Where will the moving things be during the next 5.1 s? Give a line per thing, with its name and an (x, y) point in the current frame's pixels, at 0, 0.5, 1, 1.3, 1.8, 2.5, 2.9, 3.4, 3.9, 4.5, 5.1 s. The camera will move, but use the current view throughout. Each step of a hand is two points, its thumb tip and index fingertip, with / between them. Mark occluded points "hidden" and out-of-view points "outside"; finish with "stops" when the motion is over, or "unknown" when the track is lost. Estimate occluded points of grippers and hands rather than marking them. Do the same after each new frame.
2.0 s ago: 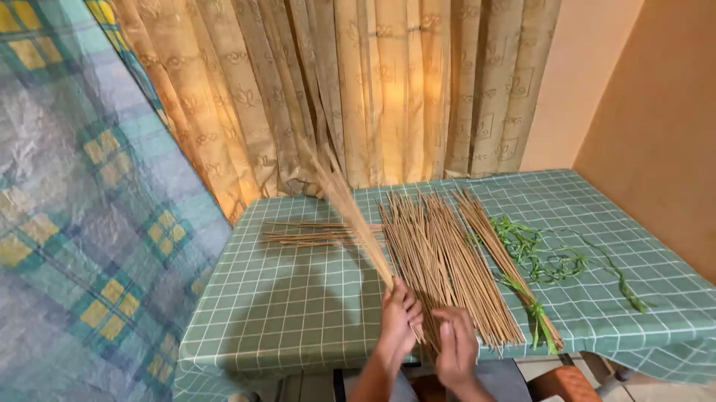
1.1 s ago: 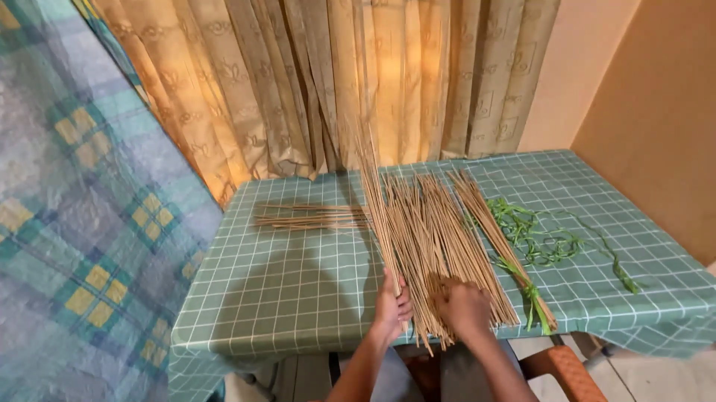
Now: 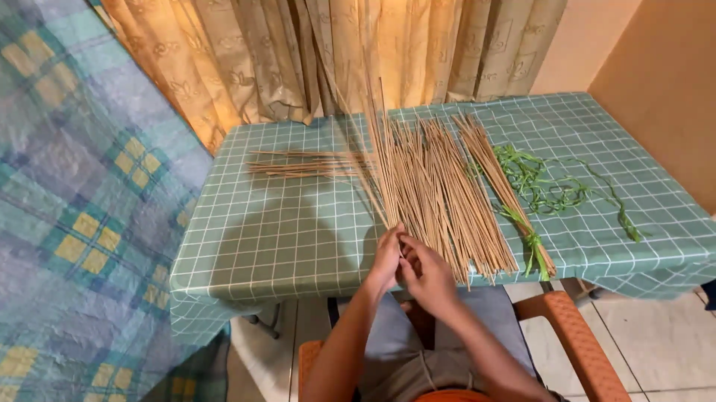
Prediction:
left hand: (403, 225)/(407, 239) (384, 216)/(402, 233) (378, 218)/(402, 232) (377, 219)/(400, 232) (381, 219)/(402, 234) (381, 219)/(402, 234) (381, 219)/(402, 234) (392, 220)/(407, 235) (403, 221)/(404, 236) (384, 220)/(406, 237) (382, 220)/(403, 237)
right hand: (403, 261)/(403, 239) (413, 297)/(416, 283) (414, 255)/(420, 244) (454, 242)/(466, 234) (466, 244)/(470, 232) (483, 240)/(478, 218) (470, 242)/(474, 232) (423, 250)/(421, 246) (413, 284)/(421, 271) (401, 288)/(414, 271) (443, 256)/(448, 239)

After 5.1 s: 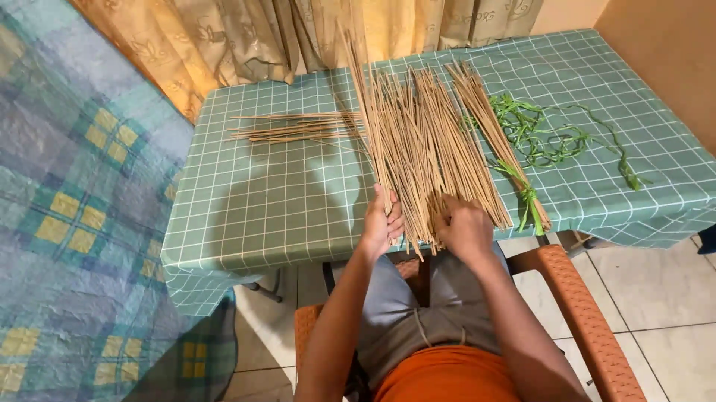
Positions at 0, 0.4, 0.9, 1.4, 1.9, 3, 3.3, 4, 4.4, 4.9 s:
left hand: (372, 184)/(394, 200) (375, 184)/(396, 200) (376, 184)/(399, 199) (391, 185)/(400, 196) (380, 183)/(398, 198) (373, 183)/(395, 204) (373, 183)/(394, 204) (390, 182)/(401, 199) (411, 190)/(398, 193) (401, 198)/(397, 196)
right hand: (436, 218)/(441, 200) (466, 217)/(466, 178) (442, 205)/(447, 183) (400, 233)/(405, 208) (400, 248)/(404, 236) (468, 207)/(471, 214) (480, 218)/(483, 207) (421, 212)/(428, 212) (403, 225)/(407, 219) (427, 207)/(434, 206)

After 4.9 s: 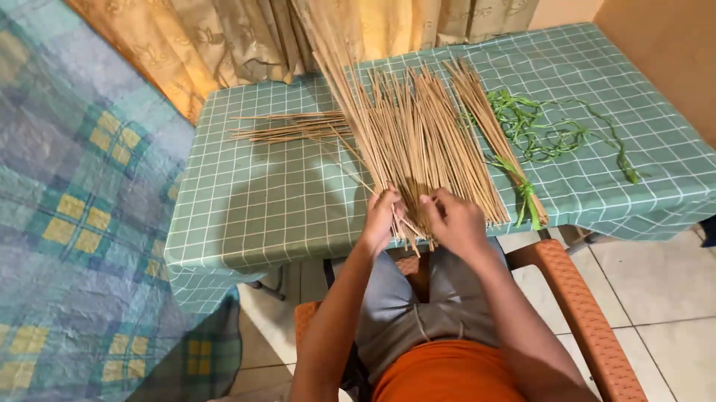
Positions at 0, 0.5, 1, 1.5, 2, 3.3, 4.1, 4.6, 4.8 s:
bunch of thin wooden sticks: (362, 132) (386, 125) (391, 119) (371, 120) (364, 123) (361, 133) stops
left hand: (400, 195)/(396, 192) (430, 158)/(428, 186) (412, 179)/(423, 193) (370, 173)/(395, 196) (366, 176)/(392, 197) (379, 177)/(388, 199) (362, 176)/(385, 195) (363, 179)/(387, 196) (372, 175)/(389, 193)
right hand: (424, 202)/(432, 202) (443, 233)/(430, 215) (414, 219)/(407, 207) (440, 205)/(448, 190) (468, 204)/(477, 178) (401, 267)/(413, 252) (423, 219)/(429, 215) (471, 188)/(469, 187) (437, 201)/(432, 202)

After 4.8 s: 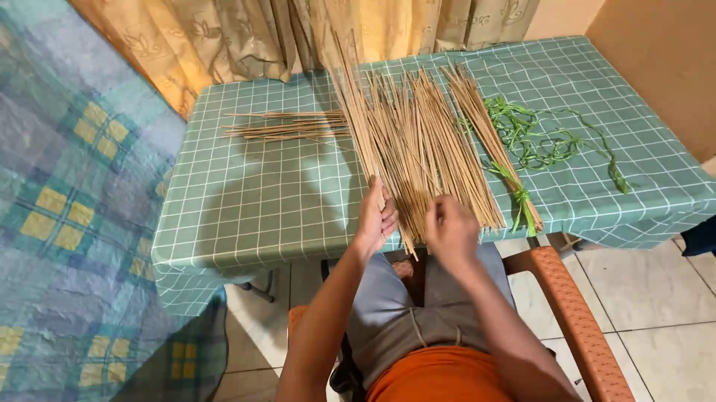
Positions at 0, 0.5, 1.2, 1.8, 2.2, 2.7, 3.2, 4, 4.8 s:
bunch of thin wooden sticks: (360, 134) (360, 141) (353, 132) (346, 133) (345, 141) (346, 132) (352, 135) (357, 140) (361, 135)
left hand: (371, 177)/(387, 196) (396, 196)/(393, 197) (393, 191)/(381, 201) (375, 178)/(388, 188) (384, 177)/(392, 207) (376, 177)/(385, 201) (388, 183)/(387, 205) (389, 183)/(385, 212) (391, 183)/(392, 203)
right hand: (435, 205)/(431, 206) (389, 231)/(387, 226) (412, 209)/(412, 192) (398, 221)/(396, 199) (392, 236)/(397, 216) (395, 254)/(387, 207) (392, 239)/(392, 206) (440, 212)/(441, 202) (444, 203)/(450, 175)

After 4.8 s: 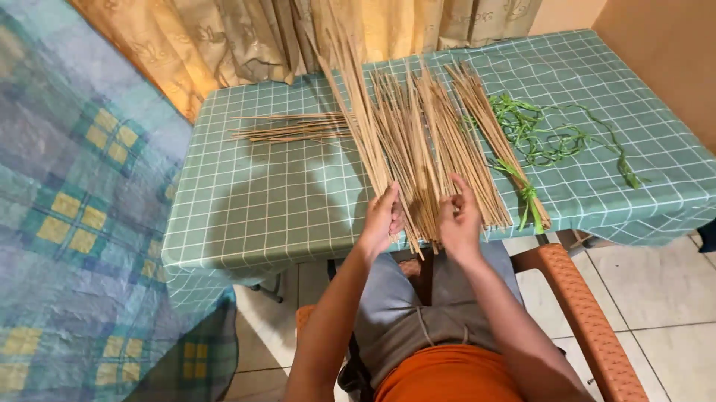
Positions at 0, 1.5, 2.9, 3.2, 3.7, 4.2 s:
bunch of thin wooden sticks: (365, 136) (315, 148) (355, 122) (354, 122) (366, 126) (370, 135)
left hand: (396, 183)/(397, 203) (359, 175)/(372, 207) (362, 179)/(388, 206) (359, 180)/(386, 207) (367, 179)/(393, 206) (412, 192)/(403, 207)
right hand: (449, 202)/(454, 175) (439, 222)/(415, 213) (473, 208)/(481, 209) (486, 204)/(485, 202) (440, 213)/(437, 212) (395, 233)/(400, 230)

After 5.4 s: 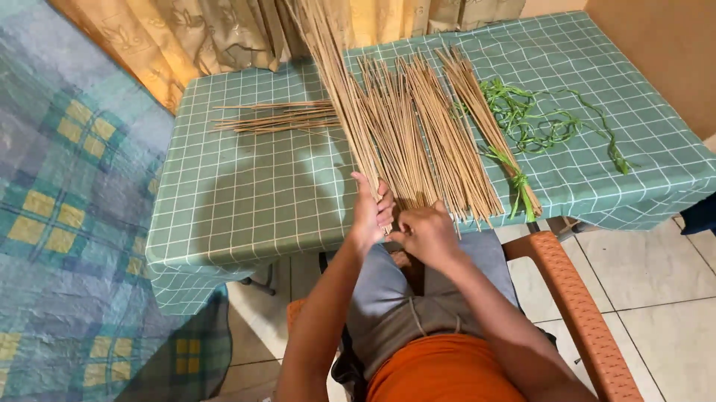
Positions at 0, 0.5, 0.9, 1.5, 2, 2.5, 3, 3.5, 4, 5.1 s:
left hand: (350, 173)/(383, 193) (348, 173)/(379, 193) (350, 171)/(378, 194) (351, 170)/(379, 193) (360, 169)/(388, 193) (404, 184)/(396, 184) (397, 180)/(389, 188) (378, 169)/(383, 195) (382, 167)/(387, 201) (377, 169)/(381, 196)
right hand: (390, 241)/(406, 234) (421, 201)/(432, 204) (458, 199)/(463, 183) (487, 181)/(497, 163) (414, 210)/(418, 193) (394, 225)/(393, 214) (388, 245)/(383, 210) (394, 263)/(382, 205) (389, 248)/(379, 205) (434, 203)/(447, 193)

